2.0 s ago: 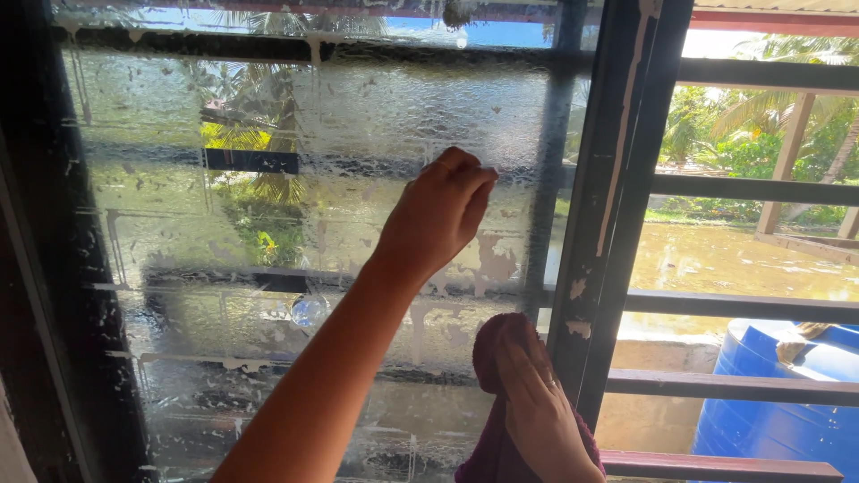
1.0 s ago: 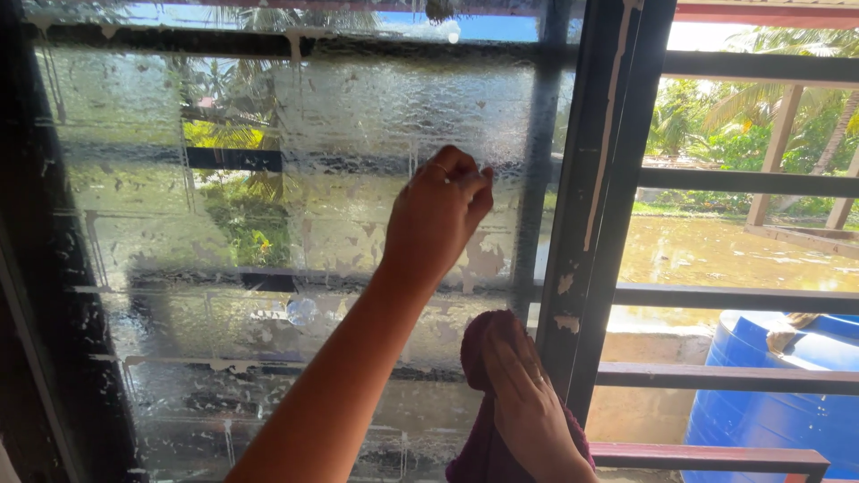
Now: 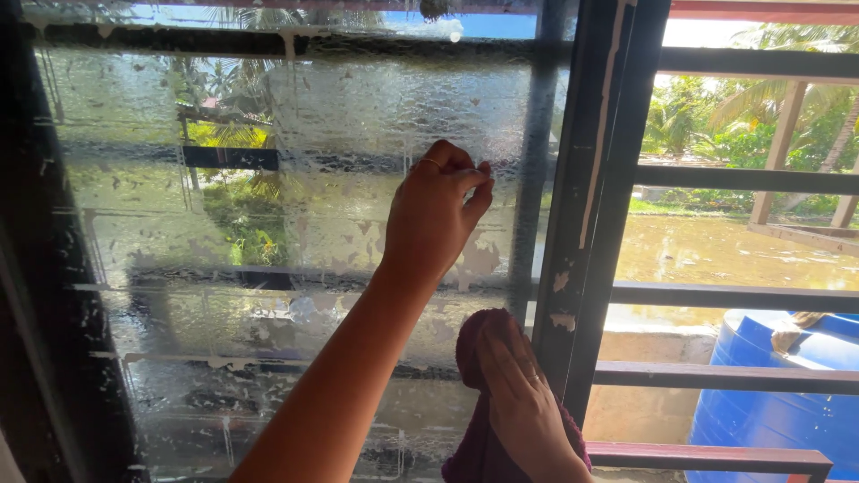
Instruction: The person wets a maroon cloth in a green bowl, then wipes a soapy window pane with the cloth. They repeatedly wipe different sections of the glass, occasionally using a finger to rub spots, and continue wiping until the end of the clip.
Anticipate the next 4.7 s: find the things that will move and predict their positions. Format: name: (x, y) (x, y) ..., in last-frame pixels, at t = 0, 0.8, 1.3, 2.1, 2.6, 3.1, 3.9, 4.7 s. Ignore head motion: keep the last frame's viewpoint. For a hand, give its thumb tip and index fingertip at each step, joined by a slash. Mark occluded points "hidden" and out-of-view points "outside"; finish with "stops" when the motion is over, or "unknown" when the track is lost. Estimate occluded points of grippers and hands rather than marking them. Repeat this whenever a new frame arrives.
maroon cloth: (487, 394) (490, 399) (488, 398) (486, 399) (489, 408) (500, 272) (493, 427) (503, 433)
left hand: (490, 181)/(482, 182) (489, 179)/(480, 184) (486, 180)/(477, 184) (491, 184)/(482, 189) (470, 253)/(471, 235) (430, 269)/(423, 255) (470, 249)/(466, 245) (477, 253)/(467, 217)
right hand: (503, 388)/(483, 341) (505, 383)/(483, 342) (503, 383)/(481, 343) (501, 380)/(481, 344) (496, 389)/(479, 360) (524, 167)/(501, 126) (513, 420)/(494, 391) (518, 426)/(496, 390)

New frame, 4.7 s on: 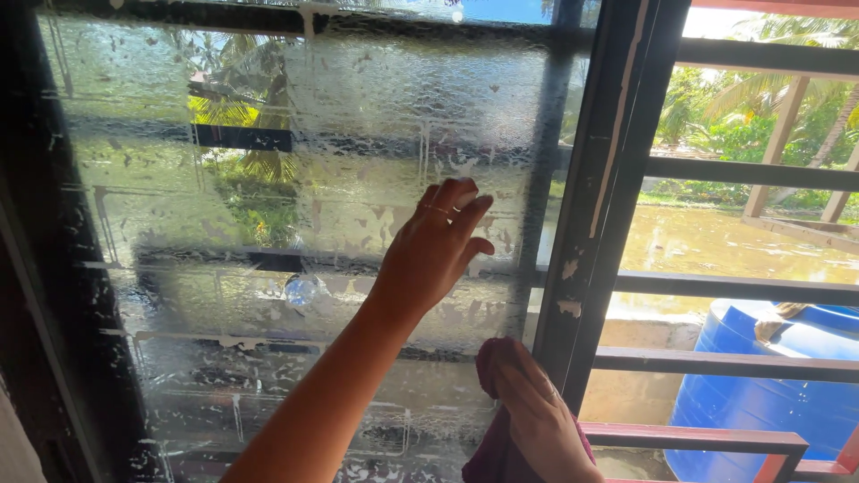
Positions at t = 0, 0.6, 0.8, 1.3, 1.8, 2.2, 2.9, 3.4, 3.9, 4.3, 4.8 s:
maroon cloth: (506, 413) (508, 416) (507, 416) (505, 416) (507, 416) (505, 419) (510, 423) (508, 425) (504, 422) (506, 403) (475, 247)
left hand: (491, 244)/(483, 209) (474, 217)/(502, 199) (506, 251)/(505, 230) (502, 245)/(510, 225) (511, 240)/(502, 244) (509, 238)/(504, 234) (493, 240)/(493, 242) (503, 238)/(506, 231) (505, 252)/(506, 239) (500, 229)/(497, 221) (387, 289)/(380, 277)
right hand: (519, 406)/(499, 373) (517, 400)/(498, 366) (516, 398)/(496, 367) (515, 399)/(497, 368) (515, 397)/(497, 364) (515, 396)/(498, 366) (517, 398)/(499, 366) (515, 395)/(496, 366) (515, 402)/(497, 375) (500, 353)/(520, 316) (455, 99)/(481, 61)

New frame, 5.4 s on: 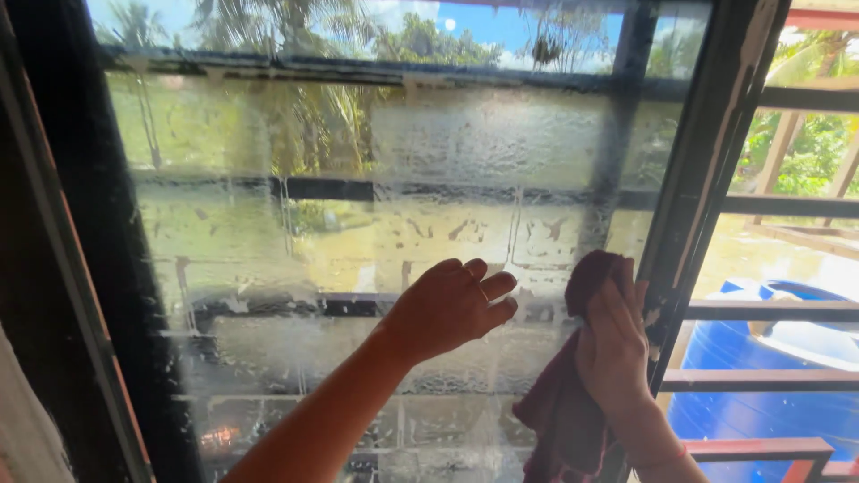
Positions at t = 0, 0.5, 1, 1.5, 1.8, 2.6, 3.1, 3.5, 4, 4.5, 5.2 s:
maroon cloth: (570, 382) (568, 395) (574, 399) (550, 413) (539, 441) (581, 363) (573, 383) (564, 399) (560, 388) (572, 391) (583, 372)
left hand: (489, 314)/(500, 305) (498, 299)/(507, 287) (506, 326)/(514, 290) (517, 312)/(522, 295) (523, 310)/(533, 289) (481, 289)/(503, 263) (478, 292)/(497, 265) (477, 301)/(493, 277) (485, 305)/(499, 279) (508, 320)/(520, 296) (523, 322)/(538, 289)
right hand: (594, 323)/(590, 298) (590, 325)/(586, 296) (596, 328)/(592, 302) (574, 366)/(569, 340) (552, 419)/(539, 390) (582, 404)/(572, 355) (596, 334)/(596, 286) (567, 383)/(567, 339) (572, 338)/(573, 310) (585, 338)/(591, 295) (604, 285)/(595, 241)

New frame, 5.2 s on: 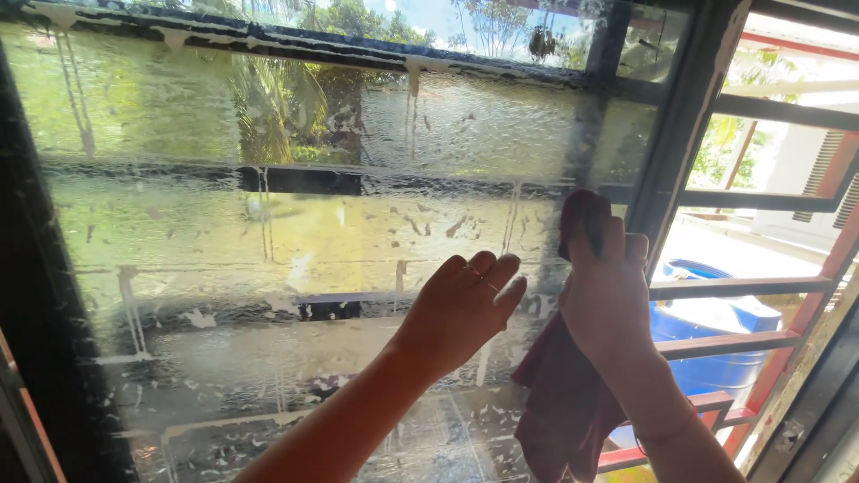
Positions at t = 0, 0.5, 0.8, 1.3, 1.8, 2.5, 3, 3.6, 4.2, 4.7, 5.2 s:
maroon cloth: (564, 369) (557, 421) (523, 435) (382, 352) (183, 303) (269, 291) (274, 293) (278, 301) (326, 282) (328, 273) (337, 268)
left hand: (501, 319)/(519, 283) (494, 290)/(505, 274) (494, 305)/(499, 295) (101, 244)/(26, 145) outside outside outside (89, 4)/outside (356, 63)/outside (339, 1)/outside (318, 28)/(322, 41)
right hand: (583, 276)/(576, 230) (565, 357)/(562, 314) (498, 388)/(517, 324) (382, 193)/(376, 143) outside (278, 177)/(205, 99) (282, 186)/(212, 112) (283, 194)/(220, 125) (327, 243)/(280, 178) (320, 230)/(269, 169) (327, 231)/(276, 171)

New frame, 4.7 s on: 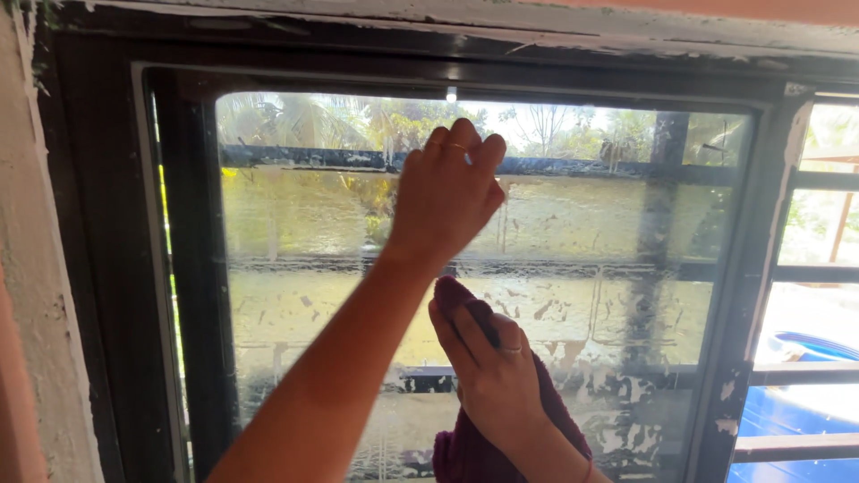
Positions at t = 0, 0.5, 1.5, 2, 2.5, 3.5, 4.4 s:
maroon cloth: (490, 402) (496, 397) (508, 399) (512, 400) (521, 406) (513, 400) (502, 405)
left hand: (493, 183)/(494, 152) (477, 202)/(480, 211) (499, 189)/(508, 179) (523, 191)/(506, 191) (508, 153)/(516, 139) (522, 183)/(520, 183) (527, 177)/(519, 163)
right hand: (472, 360)/(436, 311) (478, 359)/(442, 312) (488, 362)/(455, 314) (490, 366)/(458, 316) (497, 366)/(465, 316) (489, 366)/(459, 317) (479, 368)/(446, 324)

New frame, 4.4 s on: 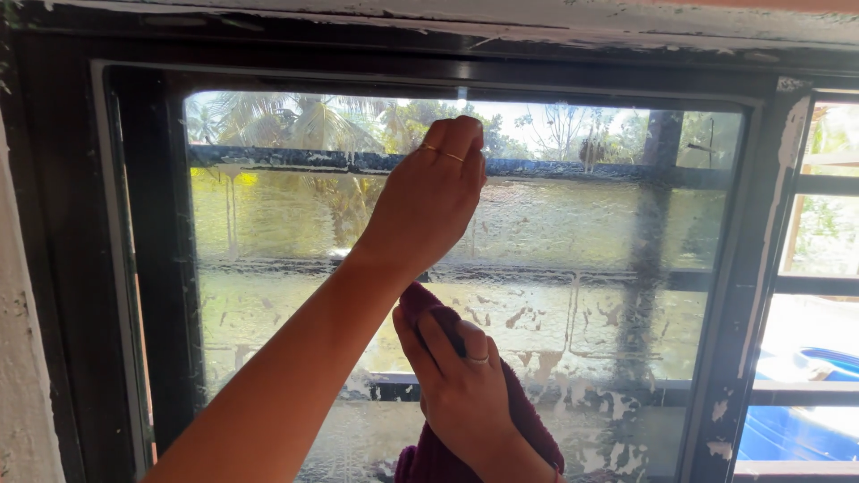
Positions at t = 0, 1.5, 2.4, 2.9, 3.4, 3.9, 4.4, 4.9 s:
maroon cloth: (456, 402) outside outside outside outside outside outside outside
left hand: (482, 162)/(474, 146) (401, 403)/(371, 329) (182, 458)/(182, 411) (191, 453)/(191, 413) (202, 459)/(198, 419) (217, 455)/(206, 417) (214, 458)/(214, 423) (224, 456)/(223, 424)
right hand: (438, 364)/(401, 315) (422, 435)/(408, 401) (459, 334)/(454, 321) (464, 345)/(447, 324) (458, 350)/(444, 337) (438, 374)/(443, 346) (476, 349)/(474, 334) (493, 414)/(485, 389)

